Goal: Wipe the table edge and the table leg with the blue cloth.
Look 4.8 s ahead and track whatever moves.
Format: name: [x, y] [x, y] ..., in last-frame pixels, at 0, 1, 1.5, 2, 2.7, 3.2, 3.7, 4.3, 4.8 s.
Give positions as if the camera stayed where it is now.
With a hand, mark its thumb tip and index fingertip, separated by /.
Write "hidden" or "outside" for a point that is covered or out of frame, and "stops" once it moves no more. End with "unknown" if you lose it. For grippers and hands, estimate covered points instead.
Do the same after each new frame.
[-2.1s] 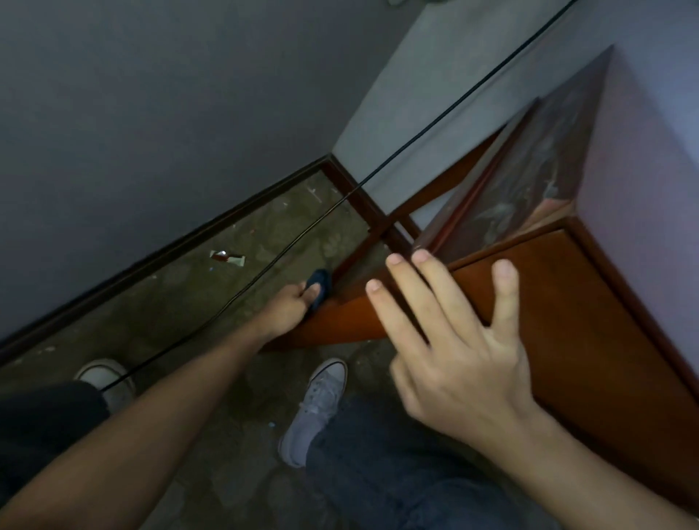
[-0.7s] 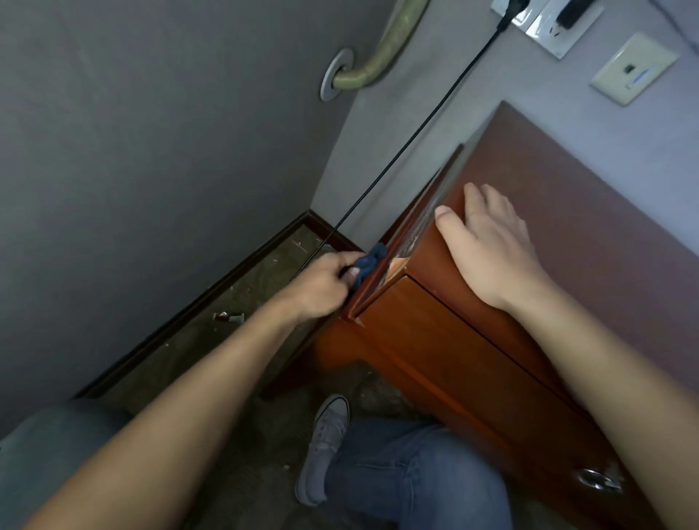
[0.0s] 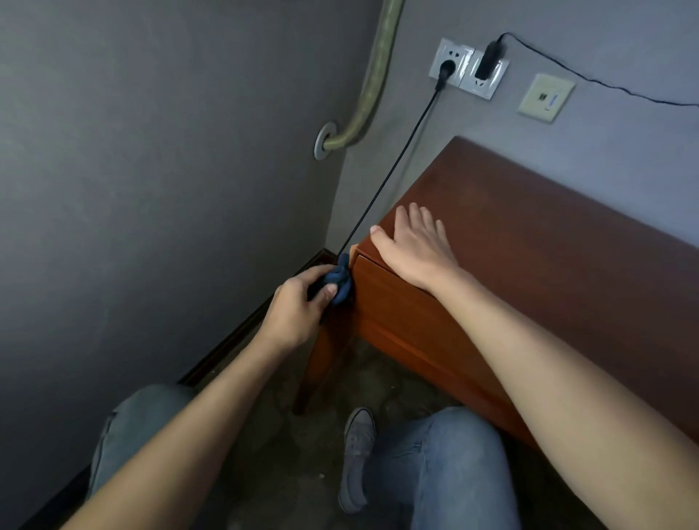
blue cloth: [337, 283] [320, 259] [330, 251] [348, 264] [347, 255] [345, 267] [356, 253] [351, 268] [358, 251]
left hand: [333, 285]/[336, 262] [318, 253]/[320, 238] [327, 248]/[333, 231] [346, 257]/[352, 249] [354, 241]/[359, 246] [354, 259]/[348, 264] [363, 241]/[367, 244] [362, 251]/[370, 251] [370, 238]/[378, 239]
right hand: [376, 225]/[404, 205] [377, 235]/[396, 209] [379, 235]/[395, 207] [388, 213]/[393, 205] [390, 213]/[396, 205] [389, 214]/[395, 205] [412, 181]/[437, 176] stops

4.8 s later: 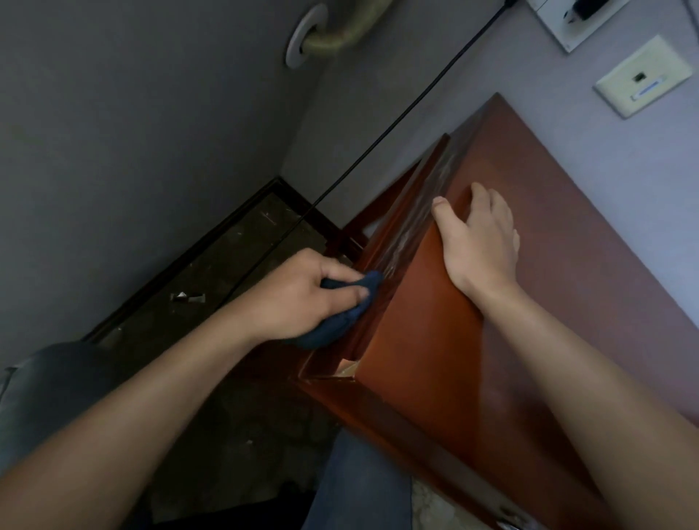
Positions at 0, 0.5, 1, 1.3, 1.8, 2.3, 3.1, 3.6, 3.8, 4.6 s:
blue cloth: [343, 308] [381, 292] [371, 284] [373, 265] [392, 250] [389, 243] [397, 234] [408, 228] [405, 212] [407, 208]
left hand: [365, 293]/[377, 295] [394, 276]/[412, 267] [383, 266]/[394, 268] [382, 251]/[383, 250] [407, 234]/[411, 245] [406, 227]/[404, 239] [411, 217]/[418, 222] [425, 211]/[430, 221] [424, 193]/[420, 211] [422, 189]/[418, 206]
right hand: [441, 196]/[477, 181] [442, 195]/[477, 180] [442, 195]/[477, 179] [442, 196]/[476, 180] [443, 196]/[478, 180] [441, 196]/[478, 179] [464, 164]/[493, 153] stops

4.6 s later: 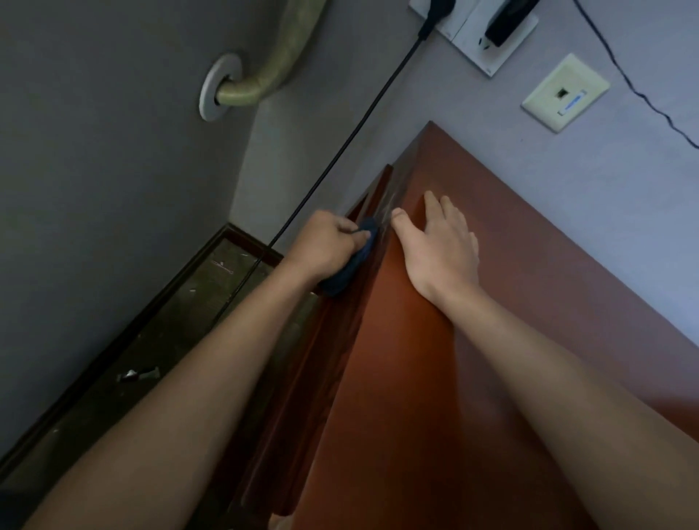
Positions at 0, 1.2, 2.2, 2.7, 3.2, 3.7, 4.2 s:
blue cloth: [351, 260] [362, 239] [357, 246] [352, 267] [387, 191] [401, 196] [403, 148]
left hand: [364, 237]/[362, 256] [374, 215]/[369, 236] [374, 223]/[374, 239] [369, 248]/[372, 264] [388, 185]/[394, 188] [419, 161]/[419, 165] [396, 157]/[409, 147]
right hand: [399, 208]/[431, 188] [416, 192]/[433, 174] stops

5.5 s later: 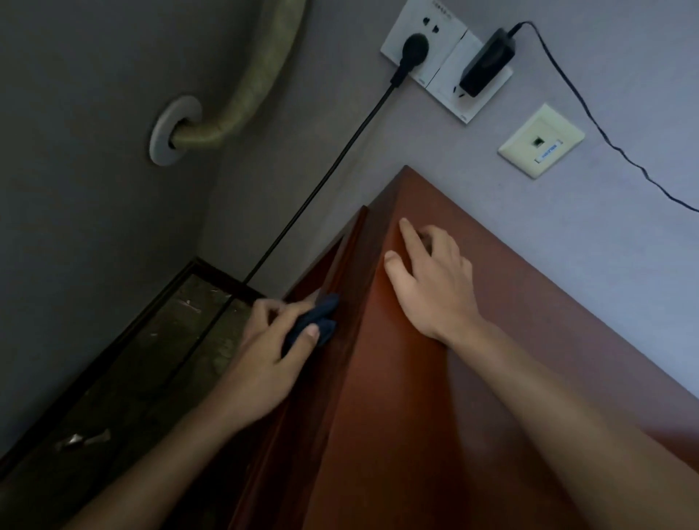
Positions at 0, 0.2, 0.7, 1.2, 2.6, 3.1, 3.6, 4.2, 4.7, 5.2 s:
blue cloth: [311, 323] [313, 319] [366, 208] [340, 275] outside [192, 519] outside outside outside [285, 295]
left hand: [312, 328]/[319, 305] [318, 321]/[326, 296] [362, 204]/[355, 220] [332, 273]/[338, 253] outside/[215, 527] outside/[203, 517] outside outside [143, 527]/[152, 514] [282, 269]/[286, 273]
right hand: [391, 250]/[405, 219] [391, 247]/[403, 217] [392, 245]/[401, 213] [391, 244]/[402, 213] [283, 495]/[350, 371] [274, 522]/[336, 385] [276, 526]/[332, 382] outside/[316, 394] [356, 281]/[405, 243] [356, 274]/[398, 236]

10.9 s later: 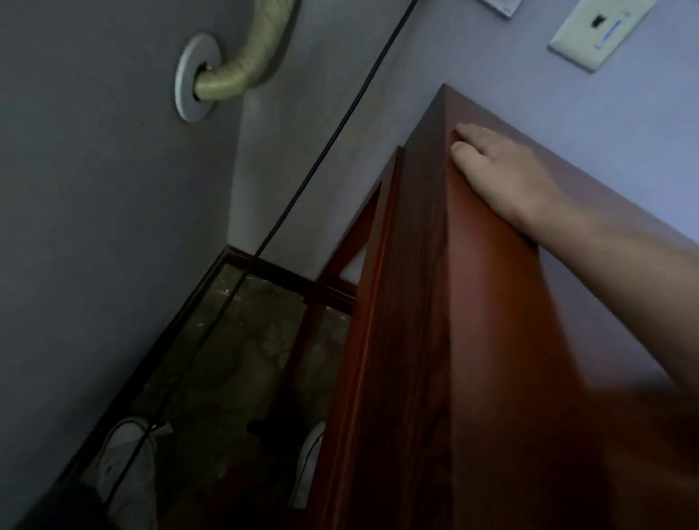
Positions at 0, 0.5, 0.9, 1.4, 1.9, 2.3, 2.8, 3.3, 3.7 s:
right hand: [452, 145]/[454, 126] [435, 194]/[450, 150] [433, 196]/[444, 164] [457, 320]/[461, 260] outside outside outside outside outside

